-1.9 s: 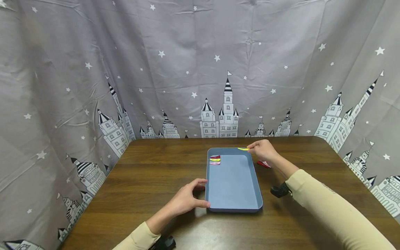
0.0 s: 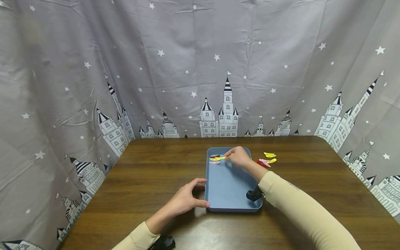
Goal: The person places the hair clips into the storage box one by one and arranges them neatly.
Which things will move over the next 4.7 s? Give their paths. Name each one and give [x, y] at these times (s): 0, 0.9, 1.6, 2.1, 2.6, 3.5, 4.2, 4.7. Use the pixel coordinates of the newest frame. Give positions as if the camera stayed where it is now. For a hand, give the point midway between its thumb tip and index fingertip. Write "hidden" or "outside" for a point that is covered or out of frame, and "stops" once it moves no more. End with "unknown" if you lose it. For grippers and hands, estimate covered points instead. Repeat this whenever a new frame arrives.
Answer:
yellow hair clip: [219, 158] [218, 165] [217, 167] stops
right hand: [217, 158] [214, 166] [214, 167] [214, 167] [213, 167] [212, 167] [219, 160] [226, 153]

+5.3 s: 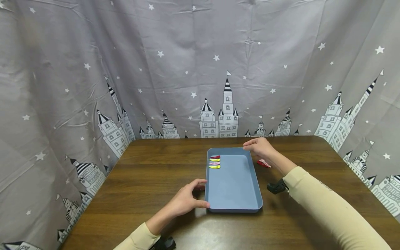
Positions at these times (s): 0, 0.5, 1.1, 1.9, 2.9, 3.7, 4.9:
right hand: [235, 147] [248, 146] [258, 145] [265, 151] [267, 159] stops

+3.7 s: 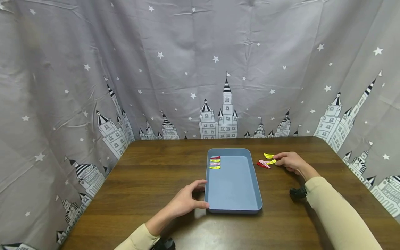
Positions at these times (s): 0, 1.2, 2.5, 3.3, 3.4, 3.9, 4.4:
yellow hair clip: [272, 162] [272, 161] [271, 162] [270, 160] [270, 159] [267, 155] [263, 152]
right hand: [266, 161] [266, 162] [266, 163] [266, 161] [265, 160] [263, 156] [258, 153]

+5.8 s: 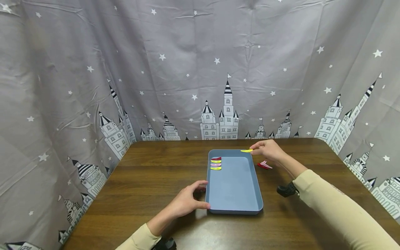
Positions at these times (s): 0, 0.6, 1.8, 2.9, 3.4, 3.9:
yellow hair clip: [247, 151] [235, 153] [220, 162] [218, 171] stops
right hand: [243, 151] [230, 153] [217, 163] [214, 171] stops

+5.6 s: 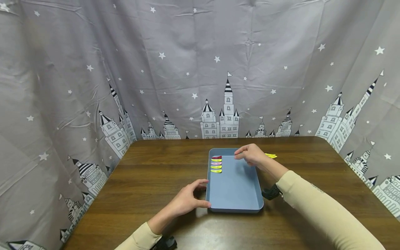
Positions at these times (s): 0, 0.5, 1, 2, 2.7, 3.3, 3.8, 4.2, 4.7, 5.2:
right hand: [227, 156] [239, 149] [249, 146] [263, 151] [267, 157] [267, 159] [265, 155] [264, 156] stops

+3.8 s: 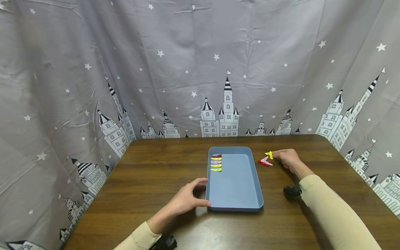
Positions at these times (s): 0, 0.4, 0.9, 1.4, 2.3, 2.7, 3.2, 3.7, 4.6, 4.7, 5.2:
yellow hair clip: [271, 155] [270, 155] [270, 155] [271, 156] [272, 156] [272, 156] [271, 154] [267, 149] [255, 145] [253, 145] [246, 144]
right hand: [265, 154] [264, 155] [263, 158] [265, 158] [266, 159] [267, 159] [267, 157] [264, 152] [251, 146] [250, 146] [243, 146]

